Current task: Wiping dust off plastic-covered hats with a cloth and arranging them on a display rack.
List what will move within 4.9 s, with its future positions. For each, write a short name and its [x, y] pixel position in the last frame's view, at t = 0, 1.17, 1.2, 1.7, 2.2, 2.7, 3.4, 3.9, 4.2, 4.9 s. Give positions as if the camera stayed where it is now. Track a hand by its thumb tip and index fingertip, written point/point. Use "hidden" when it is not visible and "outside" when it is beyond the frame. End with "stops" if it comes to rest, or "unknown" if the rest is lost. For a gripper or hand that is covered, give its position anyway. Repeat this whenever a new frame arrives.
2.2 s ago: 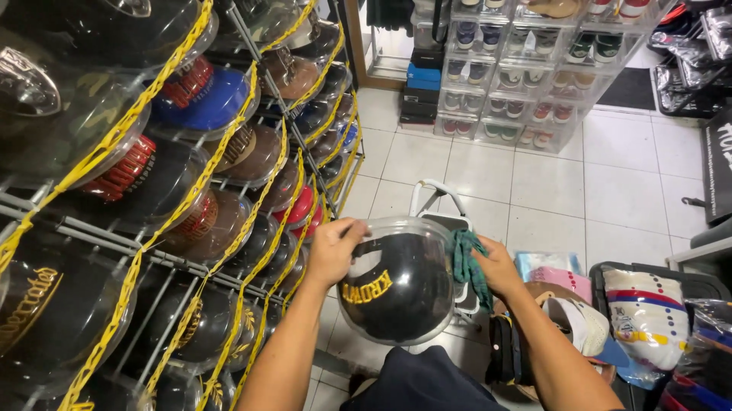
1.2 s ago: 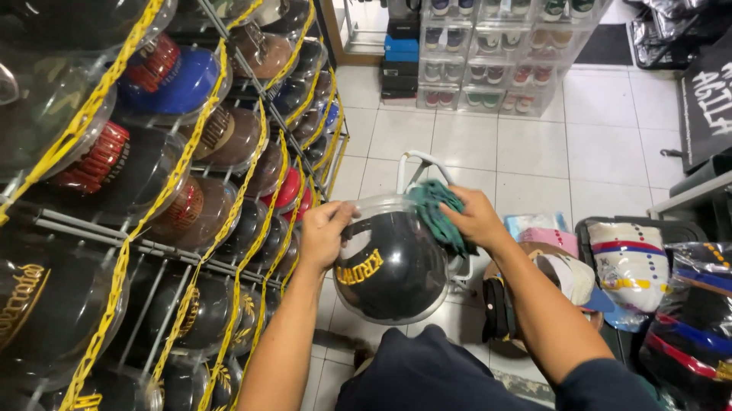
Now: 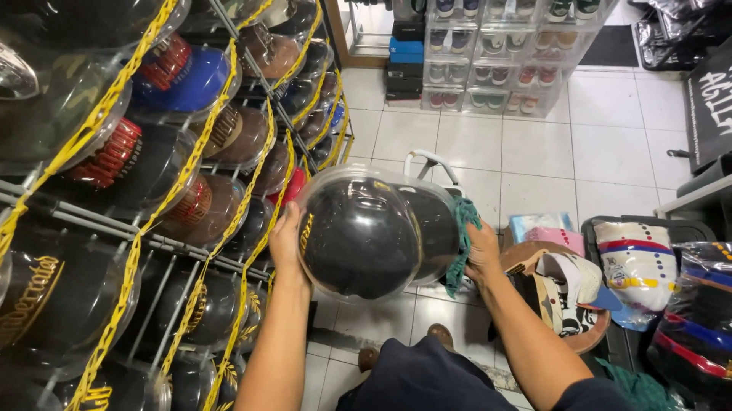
black Game Changer cap in clear plastic cover: [375, 233] [379, 196] [381, 194] [374, 178] [366, 186] [398, 194] [398, 176] [361, 164] [378, 196] [321, 167]
green cleaning cloth: [462, 237] [430, 254] [435, 252] [417, 251] [419, 261] [471, 196] [421, 195] [370, 176] [411, 171] [354, 162]
left hand: [296, 202]/[300, 203] [301, 221]/[317, 220] [296, 215]/[320, 216] [329, 211]/[348, 205] [304, 221]/[335, 200] [402, 223]/[388, 204] [415, 224]/[405, 195] [398, 222]/[390, 198] [386, 226]/[377, 203] [339, 208]/[333, 194]
right hand: [457, 218]/[451, 217] [433, 225]/[432, 230] [437, 223]/[437, 228] [425, 236]/[426, 236] [424, 246]/[426, 244] [483, 190]/[471, 177] [422, 220]/[415, 186] [365, 214]/[366, 182] [392, 153]/[404, 157] [355, 182]/[358, 156]

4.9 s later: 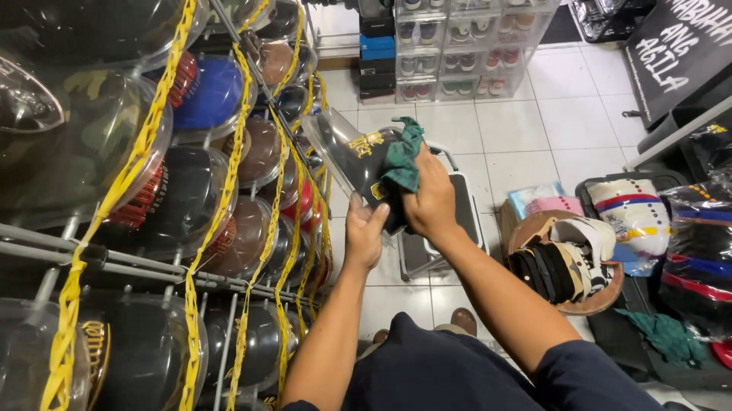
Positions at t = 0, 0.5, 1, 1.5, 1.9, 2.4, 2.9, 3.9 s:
black Game Changer cap in clear plastic cover: [360, 168] [363, 175] [382, 170] [429, 160] [456, 172] [459, 174] [448, 181] [429, 184]
green cleaning cloth: [404, 156] [408, 189] [427, 183] [472, 187] [493, 145] [505, 156] [496, 166] [483, 164]
left hand: [378, 209]/[369, 195] [380, 213]/[372, 198] [403, 205]/[391, 186] [439, 194]/[426, 181] [466, 195]/[454, 177] [467, 185]/[461, 167] [438, 187]/[433, 168] [421, 197]/[416, 180]
right hand: [408, 177]/[407, 149] [411, 197]/[411, 190] [431, 194]/[437, 186] [477, 206]/[471, 180] [491, 136]/[479, 132] [500, 143]/[494, 154] [494, 155]/[483, 160] [486, 157]/[476, 154]

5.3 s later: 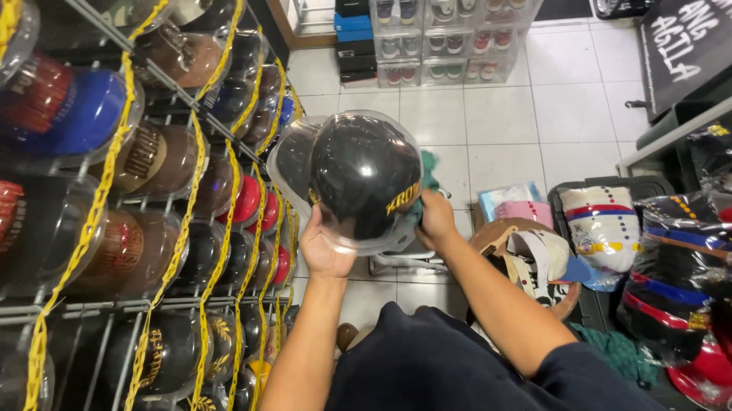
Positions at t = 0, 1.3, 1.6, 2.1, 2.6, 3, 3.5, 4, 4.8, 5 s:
black Game Changer cap in clear plastic cover: [352, 179] [362, 258] [369, 228] [365, 197] [361, 175] [367, 155] [356, 171] [346, 184] [331, 212] [333, 204]
green cleaning cloth: [426, 183] [358, 178] [430, 162] [383, 199] [444, 186] [431, 226] [411, 153] [337, 214] [357, 245] [327, 267]
left hand: [317, 208]/[335, 186] [337, 199]/[335, 218] [342, 205]/[336, 213] [357, 211]/[350, 212] [377, 234]/[381, 232] [361, 216]/[332, 195] [362, 232]/[334, 195] [345, 254]/[333, 223] [302, 280]/[302, 244] [269, 249]/[253, 219]
right hand: [421, 196]/[420, 194] [372, 187]/[360, 171] [419, 171]/[417, 157] [372, 221]/[379, 186] [427, 186]/[429, 165] [412, 205]/[419, 192] [397, 182]/[392, 150] [336, 214]/[340, 214] [363, 192]/[358, 182] [329, 229]/[337, 210]

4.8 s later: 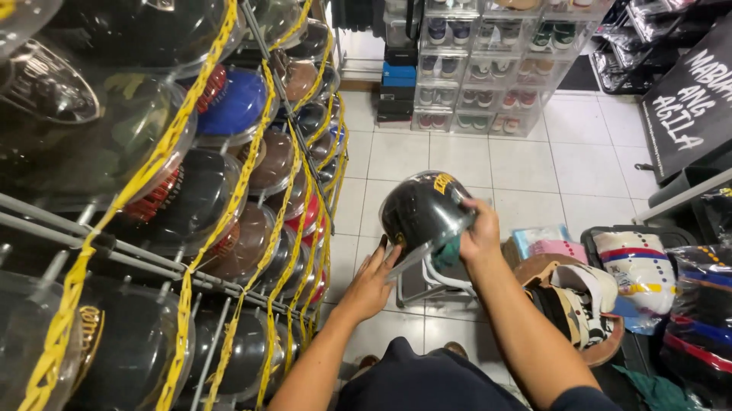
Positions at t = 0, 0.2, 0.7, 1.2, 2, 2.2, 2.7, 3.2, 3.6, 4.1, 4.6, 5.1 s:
black Game Changer cap in clear plastic cover: [428, 217] [437, 208] [434, 228] [469, 224] [499, 194] [519, 200] [510, 203] [502, 188] [500, 189] [520, 162] [498, 158] [490, 172]
green cleaning cloth: [448, 251] [427, 267] [436, 295] [434, 286] [476, 288] [484, 289] [505, 236] [545, 276] [543, 256] [525, 201] [515, 231] [515, 243]
left hand: [392, 281]/[397, 245] [375, 244]/[350, 219] [409, 262]/[373, 207] [441, 262]/[395, 206] [497, 237]/[465, 210] [504, 237]/[476, 211] [455, 218]/[435, 209] [469, 222]/[461, 201] [443, 222]/[449, 208] [474, 206]/[473, 186] [433, 207]/[460, 190] [427, 216]/[434, 203]
right hand: [460, 201]/[453, 193] [432, 230]/[439, 214] [504, 227]/[450, 197] [522, 239]/[459, 208] [458, 258]/[452, 259] [456, 263]/[449, 263] [521, 238]/[506, 225] [550, 208]/[525, 204] [532, 216]/[529, 196] [513, 221]/[512, 199] [514, 273]/[491, 254] [526, 209]/[518, 215]

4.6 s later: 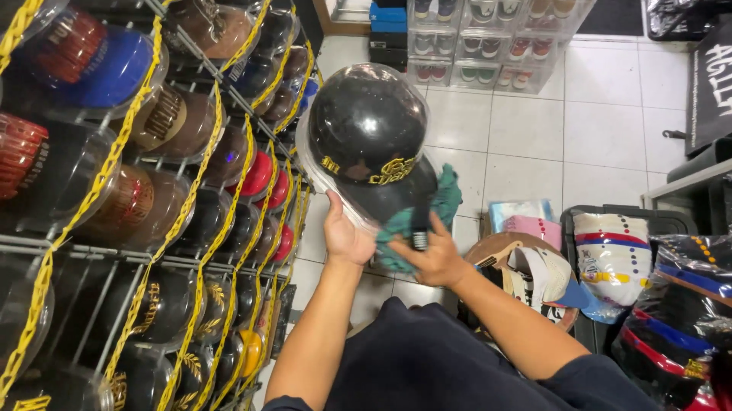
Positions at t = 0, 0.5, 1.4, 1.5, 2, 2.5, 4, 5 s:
black Game Changer cap in clear plastic cover: [368, 146] [372, 159] [152, 324] [118, 346] [82, 346] [90, 338] [104, 310] [104, 310]
green cleaning cloth: [421, 220] [418, 233] [276, 312] [248, 328] [180, 317] [182, 313] [276, 278] [379, 214]
black cap with yellow gothic lettering in clear plastic cover: [60, 389] [60, 389] [60, 389] [60, 389] [60, 389] outside [239, 303] [353, 202]
left hand: [329, 192]/[364, 173] [338, 197]/[353, 182] [152, 343]/[149, 344] [144, 347]/[136, 347] [163, 402]/[166, 388] outside [254, 320]/[259, 302] [351, 227]/[361, 224]
right hand: [411, 266]/[393, 243] [433, 197]/[427, 203] [252, 296]/[254, 300] [223, 307]/[224, 303] [139, 294]/[153, 288] [147, 273]/[171, 267] [305, 262]/[280, 269] [373, 180]/[370, 160]

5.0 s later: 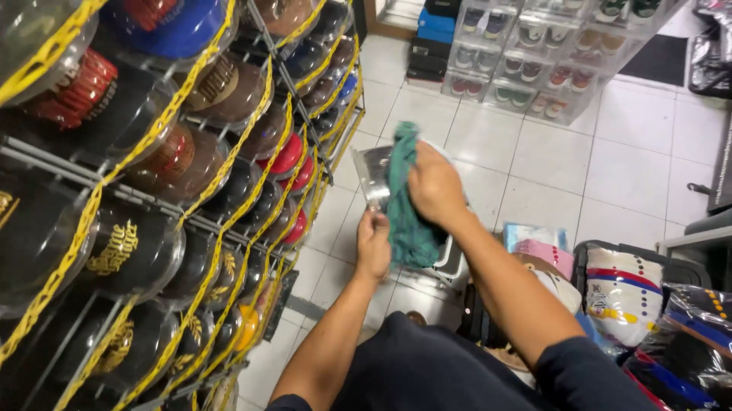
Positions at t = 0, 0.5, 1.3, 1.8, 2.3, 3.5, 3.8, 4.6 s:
green cleaning cloth: [408, 205] [401, 224] [403, 234] [387, 201] [400, 197] [465, 185] [464, 258] [394, 209]
black cap with yellow gothic lettering in clear plastic cover: [387, 188] [357, 185] [343, 200] [332, 201] [348, 188] [403, 180] [416, 200] [364, 137]
left hand: [380, 212]/[387, 212] [308, 193]/[352, 190] [341, 227]/[340, 198] [350, 234]/[345, 201] [372, 224]/[369, 193] [360, 183]/[385, 167] [357, 162]/[387, 150] [333, 164]/[371, 176]
right hand: [410, 171]/[409, 151] [372, 280]/[364, 246] [414, 221]/[412, 215] [411, 239]/[397, 202] [428, 219]/[413, 186] [473, 184]/[452, 177] [458, 191]/[447, 187] [366, 250]/[364, 215]

